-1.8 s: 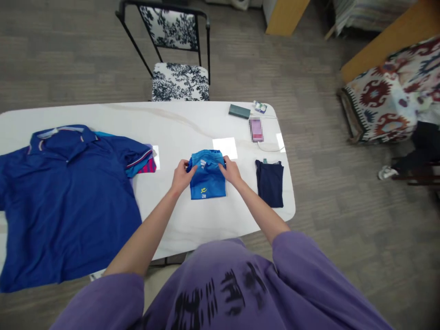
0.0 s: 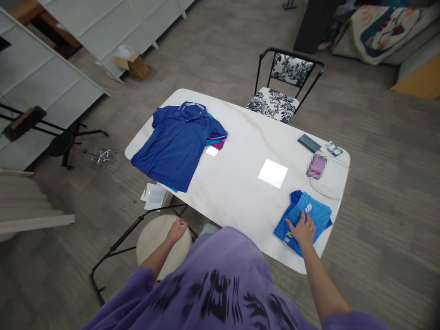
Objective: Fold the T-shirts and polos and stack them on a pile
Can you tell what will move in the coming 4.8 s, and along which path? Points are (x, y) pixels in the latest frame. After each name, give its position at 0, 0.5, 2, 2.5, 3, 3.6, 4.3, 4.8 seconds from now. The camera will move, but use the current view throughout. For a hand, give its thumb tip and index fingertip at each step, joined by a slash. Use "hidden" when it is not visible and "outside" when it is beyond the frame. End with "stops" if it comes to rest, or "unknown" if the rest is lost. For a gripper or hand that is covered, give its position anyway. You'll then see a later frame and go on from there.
navy polo shirt with striped trim: (177, 147) (177, 147) (185, 150) (232, 171) (243, 175) stops
left hand: (193, 221)/(189, 222) (182, 184)/(179, 181) (189, 197)/(189, 198) (250, 231)/(252, 230) (240, 193)/(241, 186) (216, 189)/(216, 179) (252, 137)/(251, 128) (253, 130)/(249, 122)
right hand: (288, 219)/(296, 211) (223, 172)/(226, 174) (237, 132)/(235, 134) (295, 153)/(292, 155) (270, 181)/(275, 171) (246, 201)/(250, 192) (266, 142)/(273, 137) (269, 140)/(278, 135)

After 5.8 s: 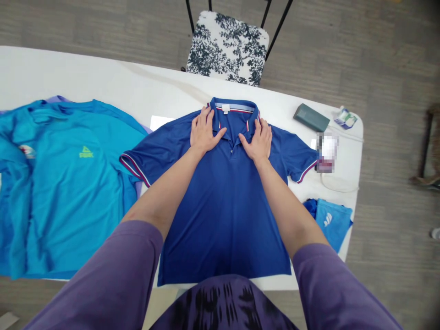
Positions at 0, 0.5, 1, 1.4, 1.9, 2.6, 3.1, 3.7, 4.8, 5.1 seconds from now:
left hand: (228, 129)/(216, 108) (218, 141)/(208, 125) (217, 201)/(213, 175) (216, 201)/(210, 177) (173, 166)/(160, 147) (192, 196)/(180, 173) (213, 206)/(203, 187) (171, 202)/(170, 180) (111, 166)/(125, 157) unknown
right hand: (241, 134)/(254, 117) (242, 132)/(256, 116) (238, 123)/(247, 107) (246, 147)/(256, 130) (270, 176)/(283, 161) (270, 180)/(284, 164) (258, 204)/(272, 184) (194, 285)/(194, 268) (155, 301)/(149, 296) (159, 313)/(149, 298)

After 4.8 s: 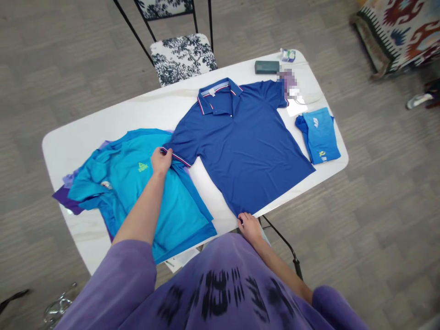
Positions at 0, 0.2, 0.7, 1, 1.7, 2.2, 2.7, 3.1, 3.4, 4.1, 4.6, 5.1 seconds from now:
navy polo shirt with striped trim: (244, 147) (247, 146) (260, 140) (261, 137) (263, 135) (271, 140) (275, 139) (272, 136) (254, 139) (247, 139) (264, 146) (267, 150)
right hand: (241, 220)/(236, 221) (248, 221)/(237, 218) (280, 205)/(270, 197) (286, 188)/(283, 181) (264, 179)/(267, 167) (318, 166)/(315, 164) (320, 165)/(317, 166) (318, 174)/(315, 175) (297, 188)/(295, 186) (271, 168)/(269, 155) (297, 176)/(289, 171) (309, 191)/(305, 187)

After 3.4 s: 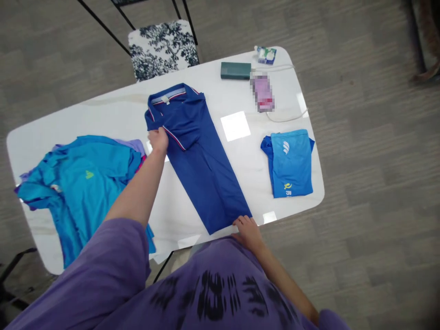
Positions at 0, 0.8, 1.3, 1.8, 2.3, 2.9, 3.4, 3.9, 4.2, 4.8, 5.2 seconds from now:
navy polo shirt with striped trim: (199, 162) (195, 160) (198, 176) (195, 185) (188, 215) (161, 180) (187, 150) (193, 151) (188, 154) (238, 236) (313, 191)
right hand: (235, 228)/(232, 226) (218, 197)/(218, 181) (235, 215)/(231, 206) (240, 239)/(240, 231) (246, 281)/(243, 282) (199, 158)/(198, 154) (188, 139)/(187, 125) (203, 123)/(209, 120) (199, 129)/(201, 125) (301, 286)/(303, 269) (390, 173)/(387, 162)

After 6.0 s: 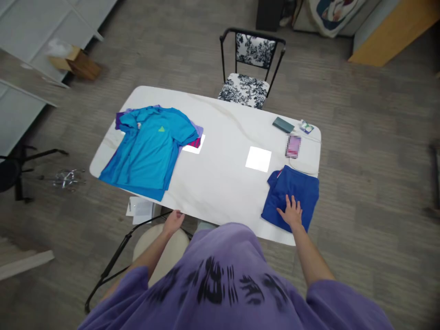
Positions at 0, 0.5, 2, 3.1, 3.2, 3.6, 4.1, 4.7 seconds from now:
turquoise T-shirt with green logo: (153, 148) (153, 148) (161, 154) (229, 163) stops
right hand: (277, 208)/(281, 196) (206, 183)/(211, 182) (198, 127)/(197, 127) (247, 148)/(252, 141) (243, 145)/(249, 138) (244, 137)/(253, 132) (229, 192)/(236, 183) (231, 181)/(239, 173)

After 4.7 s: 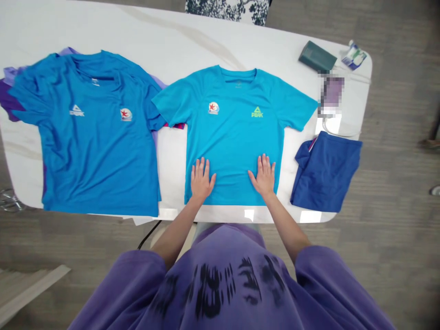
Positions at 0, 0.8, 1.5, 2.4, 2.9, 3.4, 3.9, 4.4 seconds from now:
turquoise T-shirt with green logo: (234, 136) (234, 136) (234, 136) (234, 136) (236, 150) (231, 147) (253, 150) (256, 150)
left hand: (216, 174)/(209, 161) (202, 93)/(188, 92) (215, 176)/(211, 156) (163, 176)/(168, 167) (150, 103)/(142, 102) (153, 95)/(147, 92) (240, 59)/(233, 73) (258, 126)/(262, 114)
right hand: (250, 171)/(259, 157) (284, 102)/(296, 101) (248, 186)/(258, 168) (234, 213)/(229, 210) (182, 207)/(186, 205) (184, 210)/(181, 207) (222, 218)/(217, 208) (227, 198)/(236, 188)

